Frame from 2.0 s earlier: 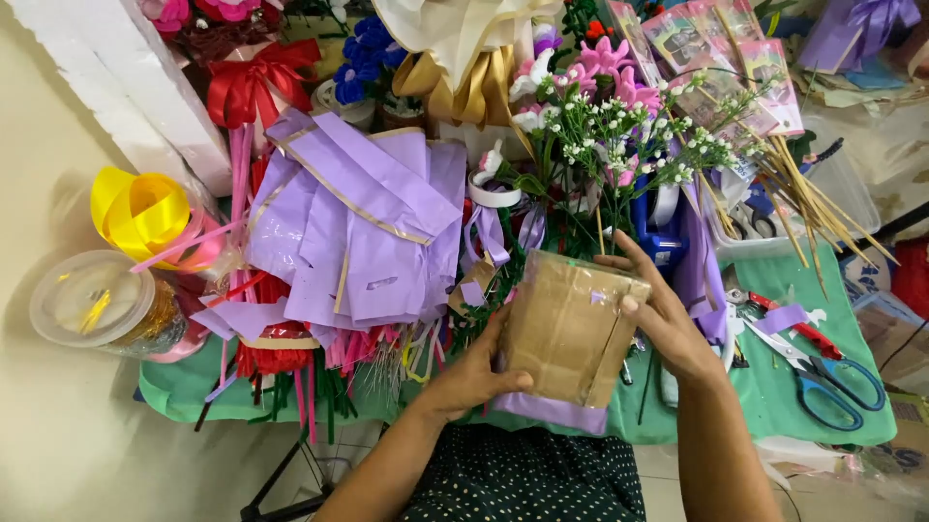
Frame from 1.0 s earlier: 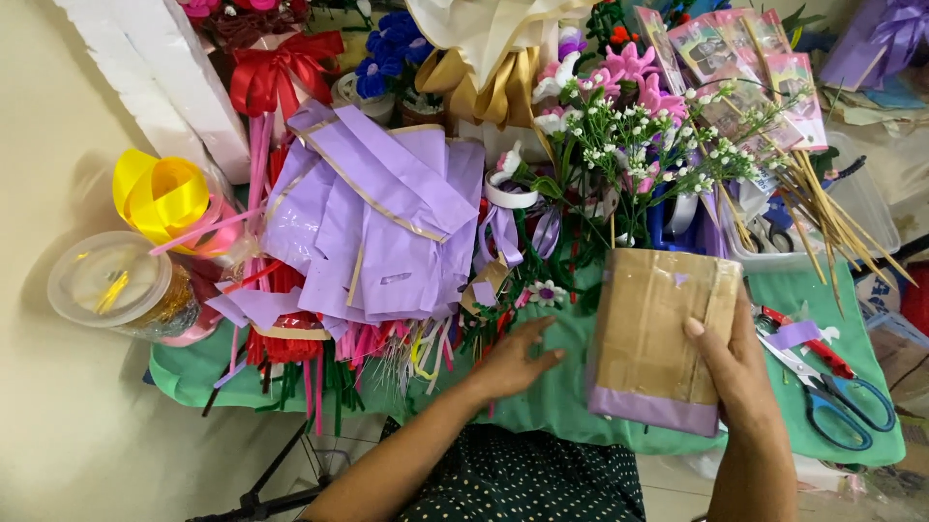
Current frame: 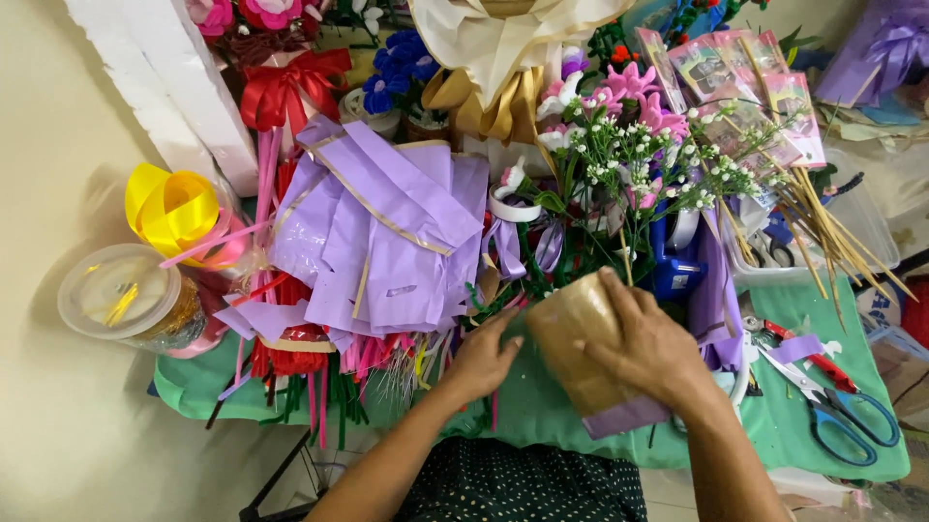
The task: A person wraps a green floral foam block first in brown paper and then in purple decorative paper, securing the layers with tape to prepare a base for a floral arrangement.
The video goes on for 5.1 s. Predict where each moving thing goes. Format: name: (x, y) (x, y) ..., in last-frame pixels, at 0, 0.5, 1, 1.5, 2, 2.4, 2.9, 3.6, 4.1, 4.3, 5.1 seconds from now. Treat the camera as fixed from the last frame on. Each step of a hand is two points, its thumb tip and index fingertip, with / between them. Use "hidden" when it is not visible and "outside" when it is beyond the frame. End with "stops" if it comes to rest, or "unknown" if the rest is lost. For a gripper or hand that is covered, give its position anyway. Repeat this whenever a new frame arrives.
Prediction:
foam block wrapped in brown and purple paper: (595, 355) (538, 402) (543, 388) (549, 364) (557, 357) (552, 357) (591, 338) (583, 352) (582, 350) (581, 348) (557, 334)
white flower with purple center: (556, 301) (556, 301) (552, 302) (621, 208) (588, 216) (565, 221) stops
left hand: (520, 338)/(517, 308) (484, 401)/(478, 340) (488, 384)/(479, 332) (498, 352)/(483, 321) (505, 341)/(488, 314) (496, 345)/(480, 314) (503, 354)/(492, 319) (528, 386)/(499, 360) (481, 365)/(490, 351) (469, 371)/(487, 348) (508, 380)/(484, 330)
right hand: (584, 349)/(604, 271) (586, 318)/(578, 276) (565, 295)/(555, 286) (630, 207)/(623, 205) (579, 199)/(588, 198) (566, 259)/(575, 248) (598, 343)/(600, 279) (596, 345)/(613, 304) (588, 343)/(614, 302) (588, 339)/(616, 299) (541, 358)/(578, 299)

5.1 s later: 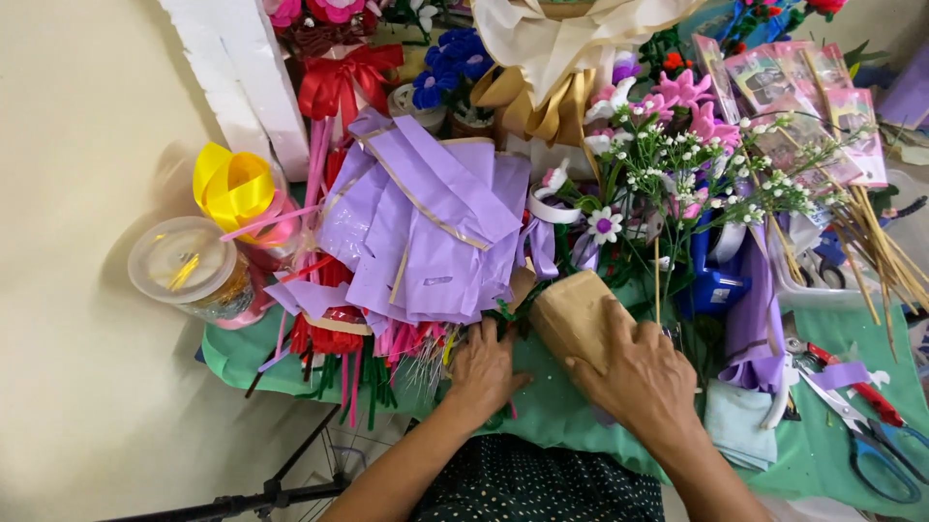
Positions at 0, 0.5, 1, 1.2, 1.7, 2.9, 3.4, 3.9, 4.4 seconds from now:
foam block wrapped in brown and purple paper: (588, 336) (581, 326) (595, 323) (594, 332) (609, 343) stops
left hand: (532, 380)/(512, 328) (528, 383)/(510, 328) (522, 391)/(511, 348) (452, 367)/(436, 359) (447, 394)/(405, 358) (423, 375)/(415, 347) (437, 375)/(420, 347) (426, 369)/(417, 346) (424, 384)/(422, 361)
right hand: (570, 359)/(612, 303) (562, 346)/(602, 293) (566, 343)/(618, 294) (581, 348)/(622, 301) (467, 388)/(453, 354) (451, 367)/(441, 341) (457, 369)/(460, 366) (452, 380)/(449, 358) (447, 378)/(449, 352)

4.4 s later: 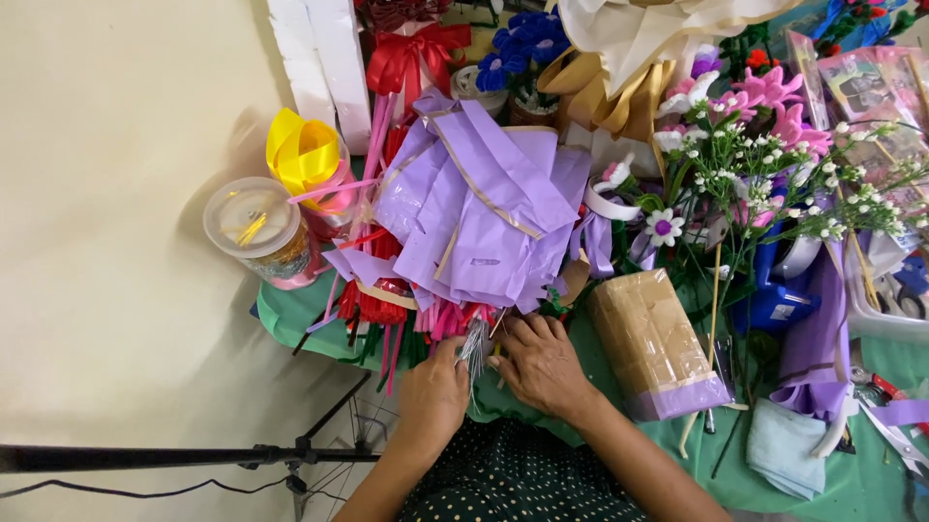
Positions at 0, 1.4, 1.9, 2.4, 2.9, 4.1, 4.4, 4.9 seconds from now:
bundle of thin silver wires: (473, 347) (470, 349) (463, 355) (450, 391) (451, 383) (455, 388) (468, 385) (473, 371)
left hand: (464, 362)/(463, 340) (460, 363)/(455, 356) (453, 372)/(447, 368) (455, 376)/(464, 385) (477, 353)/(476, 311) (463, 358)/(468, 333) (476, 359)/(478, 336) (472, 350)/(480, 328)
right hand: (489, 359)/(492, 334) (497, 325)/(476, 311) (487, 343)/(463, 307) (475, 363)/(466, 348) (477, 341)/(474, 339) (479, 359)/(472, 351) (490, 353)/(483, 344) (506, 340)/(490, 329)

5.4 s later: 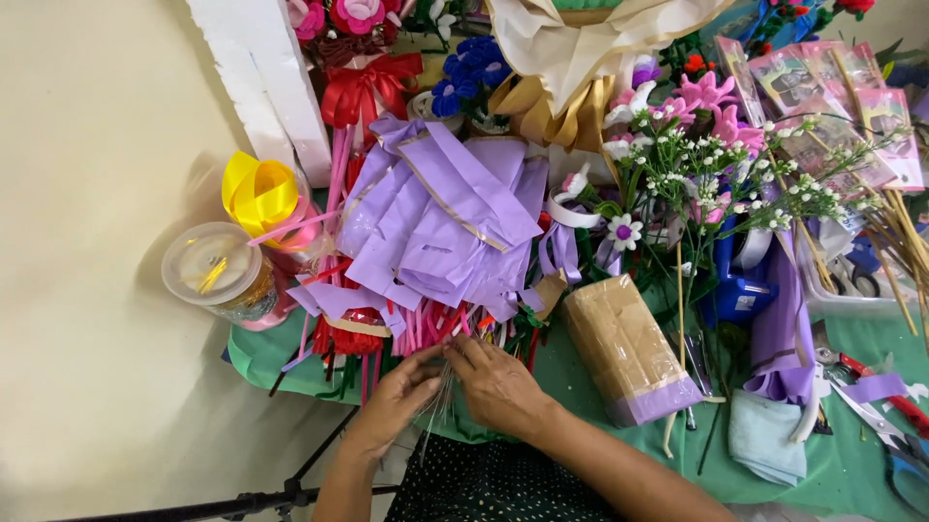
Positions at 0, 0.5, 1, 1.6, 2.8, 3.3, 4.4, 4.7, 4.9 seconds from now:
bundle of thin silver wires: (441, 391) (435, 382) (432, 368) (439, 365) stops
left hand: (439, 381)/(445, 347) (435, 393)/(439, 349) (415, 382)/(426, 346) (518, 367)/(533, 352) (497, 298)/(495, 300) (507, 312)/(512, 313) (504, 299)/(509, 285) (509, 304)/(524, 297) (518, 307)/(527, 304)
right hand: (468, 379)/(445, 346) (461, 390)/(445, 358) (499, 388)/(490, 372) (527, 377)/(525, 365) (522, 364)/(523, 333) (529, 348)/(522, 317) (522, 325)/(529, 295) (536, 320)/(538, 311) (540, 316)/(543, 310)

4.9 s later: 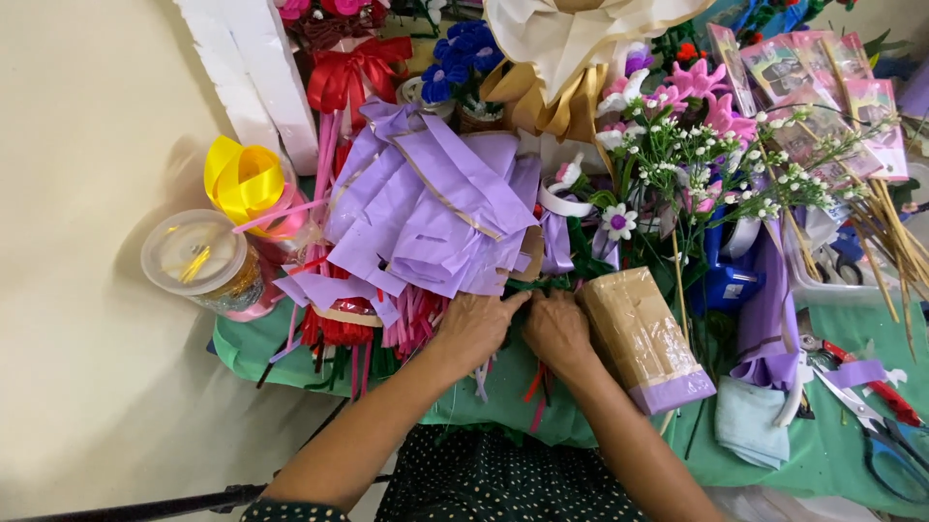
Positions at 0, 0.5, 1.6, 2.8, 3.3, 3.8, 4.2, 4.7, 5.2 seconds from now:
wavy dark green pipe cleaner: hidden (514, 299) (514, 299) (514, 299) (514, 299) (514, 299) (522, 282) (530, 262) (538, 244)
left hand: (515, 298)/(524, 295) (523, 318)/(535, 318) (498, 410)/(507, 409) (430, 397)/(454, 376) (522, 199)/(527, 190) (483, 241)/(495, 200) (535, 313)/(546, 316) (519, 291)/(525, 306) (499, 282)/(491, 280)
right hand: (534, 307)/(538, 301) (543, 297)/(536, 297) (546, 302)/(544, 300) (538, 307)/(538, 299) (547, 321)/(536, 297) (623, 305)/(615, 272) (584, 347)/(610, 291) (606, 334)/(631, 285) (606, 328)/(630, 283)

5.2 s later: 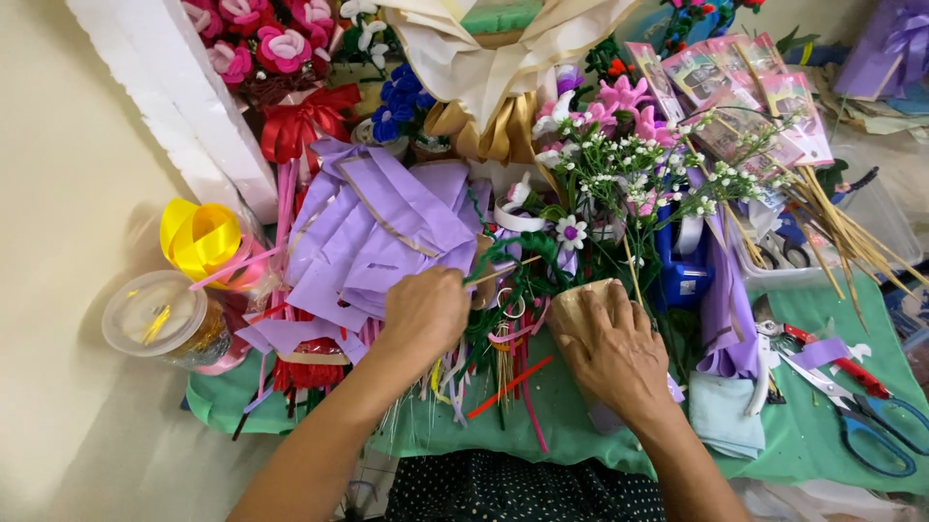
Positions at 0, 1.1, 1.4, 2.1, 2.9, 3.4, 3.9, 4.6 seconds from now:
wavy dark green pipe cleaner: (491, 264) (467, 266) (468, 271) (460, 256) (470, 239) (508, 229) (490, 236) (489, 242)
left hand: (459, 304)/(452, 303) (468, 310)/(478, 297) (470, 319)/(474, 307) (464, 309)/(457, 317) (493, 295)/(497, 262) (416, 318)/(413, 285) (438, 271)/(426, 231) (377, 224)/(380, 189)
right hand: (565, 337)/(584, 291) outside outside/(910, 250) (880, 233)/(861, 217) (500, 343)/(496, 332) (551, 262)/(545, 255) (528, 265)/(523, 255) (522, 288)/(521, 250)

